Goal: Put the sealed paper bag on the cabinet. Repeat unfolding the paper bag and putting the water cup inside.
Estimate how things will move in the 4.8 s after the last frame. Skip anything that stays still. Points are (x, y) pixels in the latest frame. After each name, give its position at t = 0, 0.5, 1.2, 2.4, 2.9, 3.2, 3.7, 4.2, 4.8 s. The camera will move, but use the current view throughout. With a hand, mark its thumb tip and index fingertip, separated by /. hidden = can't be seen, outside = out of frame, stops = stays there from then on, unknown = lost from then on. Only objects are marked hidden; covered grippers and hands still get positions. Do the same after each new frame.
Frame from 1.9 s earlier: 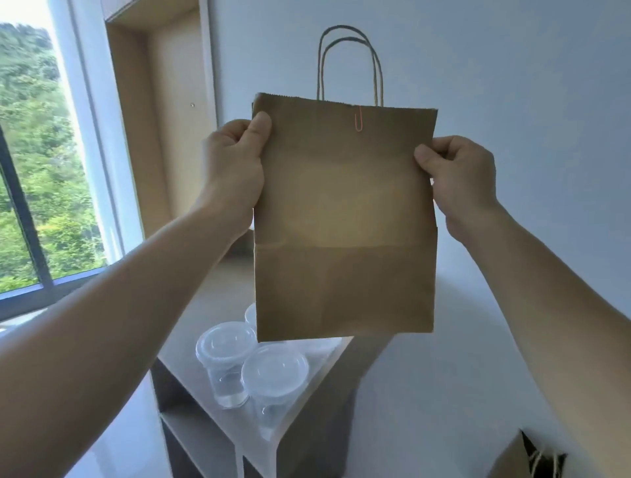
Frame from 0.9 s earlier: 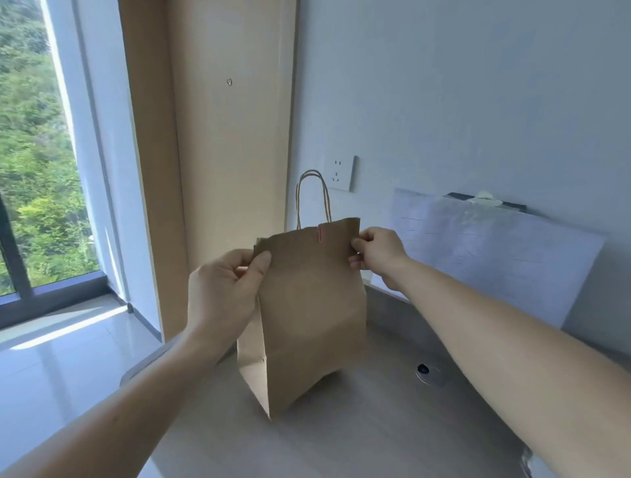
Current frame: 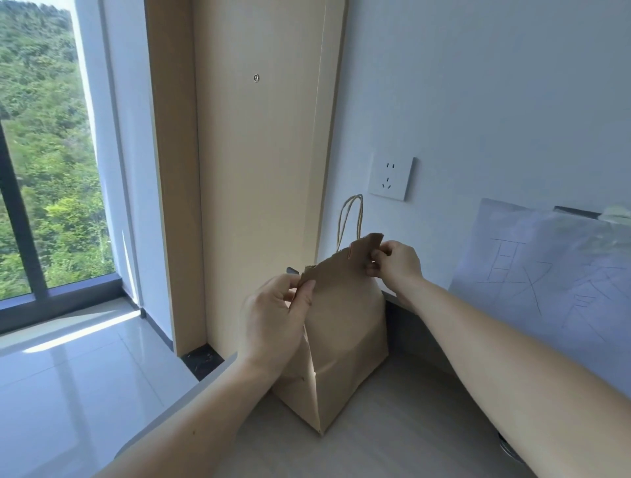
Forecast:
brown paper bag: (337, 335) (358, 338) stops
left hand: (308, 281)/(310, 290) (340, 286)/(303, 234) outside unknown
right hand: (377, 253)/(370, 258) (405, 283)/(414, 282) unknown

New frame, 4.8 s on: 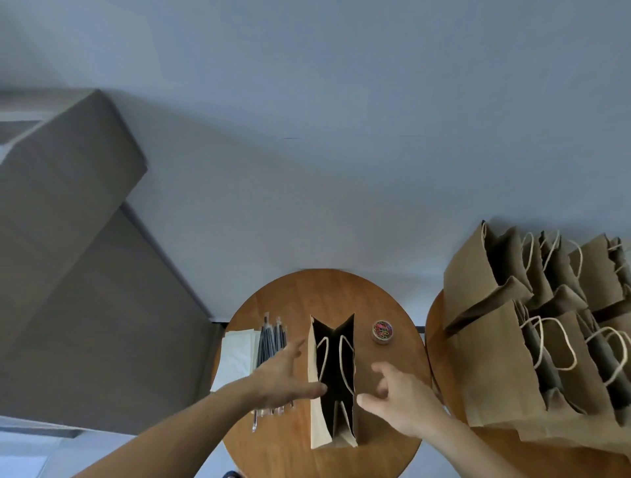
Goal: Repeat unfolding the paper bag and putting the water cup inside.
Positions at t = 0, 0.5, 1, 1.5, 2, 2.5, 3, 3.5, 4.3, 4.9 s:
brown paper bag: (333, 382) (333, 382) (333, 382) (333, 382) (333, 382) (333, 382) (333, 382) (333, 382) (339, 396) (353, 385)
clear lidded water cup: outside outside outside outside outside outside (161, 231) (324, 283) (341, 344) (335, 359)
left hand: (328, 387)/(308, 335) (290, 322)/(278, 287) (165, 234)/(146, 193) outside outside outside (114, 167)/(114, 121) (278, 318)/(277, 293) (306, 378)/(310, 391) (311, 390)/(323, 401)
right hand: (354, 391)/(367, 360) (333, 322)/(338, 297) (198, 232)/(212, 202) outside outside outside (125, 249)/(150, 164) (301, 296)/(328, 233) (340, 377)/(329, 312) (324, 375)/(341, 332)

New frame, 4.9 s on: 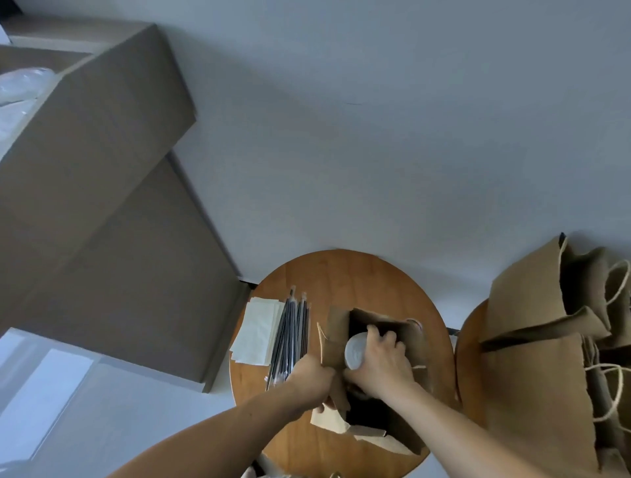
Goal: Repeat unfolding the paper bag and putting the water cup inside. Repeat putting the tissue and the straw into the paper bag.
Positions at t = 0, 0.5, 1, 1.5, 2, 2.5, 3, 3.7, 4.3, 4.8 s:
brown paper bag: (373, 384) (356, 372) (363, 378) (369, 375) (374, 372) (357, 376) stops
clear lidded water cup: (358, 353) (346, 369) (341, 383) (344, 375) (354, 373) stops
white tissue: (257, 331) (257, 331) (257, 331) (257, 331) (257, 331) (257, 331) (257, 331) (256, 327) (254, 341) (244, 343)
left hand: (329, 381)/(339, 396) (300, 369)/(309, 367) (310, 366)/(314, 372) (319, 362)/(322, 362) (343, 354)/(335, 331) (293, 290)/(289, 270) (226, 318)/(225, 314) (233, 325)/(232, 320) (249, 338)/(251, 340) (240, 335)/(242, 336)
right hand: (344, 367)/(369, 325) (332, 391)/(357, 344) (345, 402)/(339, 352) (341, 398)/(347, 344) (351, 360)/(350, 346) (320, 275)/(327, 273) (261, 325)/(265, 330) (266, 341)/(267, 349) (285, 345)/(287, 346) (294, 350)/(296, 356)

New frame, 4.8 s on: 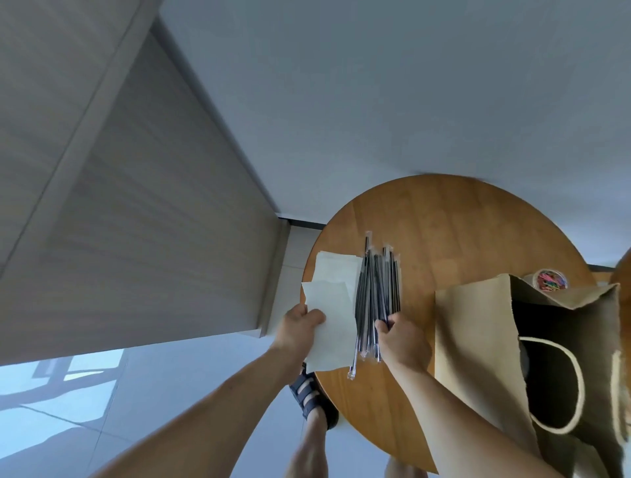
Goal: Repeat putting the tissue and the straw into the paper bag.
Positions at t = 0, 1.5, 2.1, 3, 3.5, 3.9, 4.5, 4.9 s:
brown paper bag: (527, 373) (527, 373) (527, 373) (543, 401) (541, 420) (568, 407) (613, 418) (621, 462)
white tissue: (330, 325) (507, 283) outside (612, 329) (529, 359) (510, 360) (509, 356) (571, 408)
wrapped black straw: (383, 306) (528, 322) outside (615, 356) (538, 379) (496, 354) (496, 362) (520, 384)
left hand: (322, 313)/(323, 313) (508, 283)/(507, 274) outside (506, 336)/(504, 346) (519, 348)/(520, 354) (517, 331)/(511, 347) (519, 334)/(534, 342) (581, 366)/(541, 325)
right hand: (384, 318)/(387, 323) (500, 352)/(507, 337) outside (588, 332)/(581, 322) (515, 349)/(498, 350) (486, 347)/(490, 347) (487, 349)/(514, 349) (549, 333)/(555, 320)

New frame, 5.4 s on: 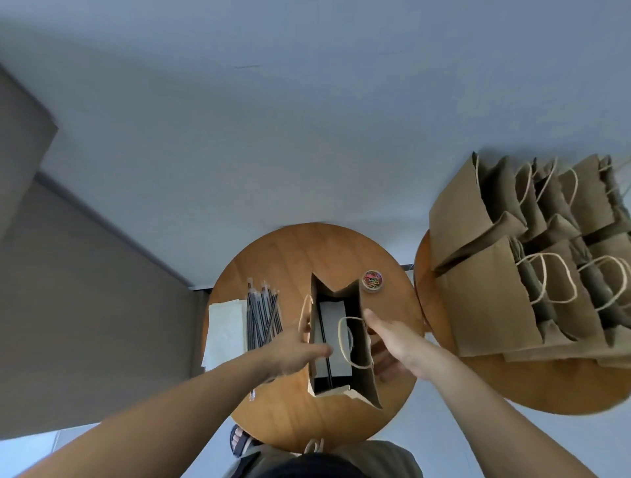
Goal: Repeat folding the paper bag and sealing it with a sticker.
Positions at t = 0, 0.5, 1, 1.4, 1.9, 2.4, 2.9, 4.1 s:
brown paper bag: (340, 343) (333, 345) (331, 337) (344, 351) (354, 338) (364, 331) (366, 333) (348, 346)
red paper clip: hidden hidden hidden hidden hidden hidden (373, 279) (355, 323)
left hand: (336, 347)/(315, 311) (336, 372)/(328, 339) (325, 346)/(314, 353) (321, 343)/(312, 351) (338, 318)/(332, 329) (339, 311)/(336, 318) (339, 314)/(338, 318) (343, 320)/(335, 328)
right hand: (365, 307)/(374, 320) (349, 310)/(350, 315) (340, 334)/(341, 322) (358, 331)/(372, 331) (370, 310)/(365, 317) (379, 275)/(380, 282) (374, 272)/(375, 275) (359, 324)/(353, 325)

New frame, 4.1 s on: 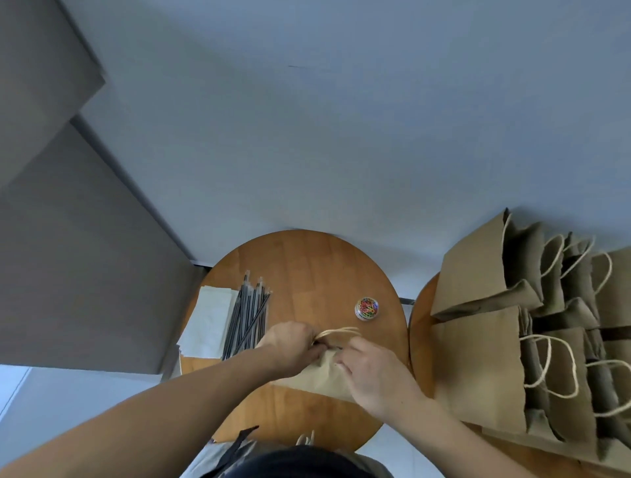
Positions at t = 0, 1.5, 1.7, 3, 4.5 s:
left hand: (324, 343)/(313, 349) (325, 344)/(314, 352) (324, 346)/(315, 355) (280, 373)/(284, 358) unknown
right hand: (338, 355)/(331, 353) (341, 332)/(339, 336) (336, 339)/(337, 341) (366, 374)/(368, 348) unknown

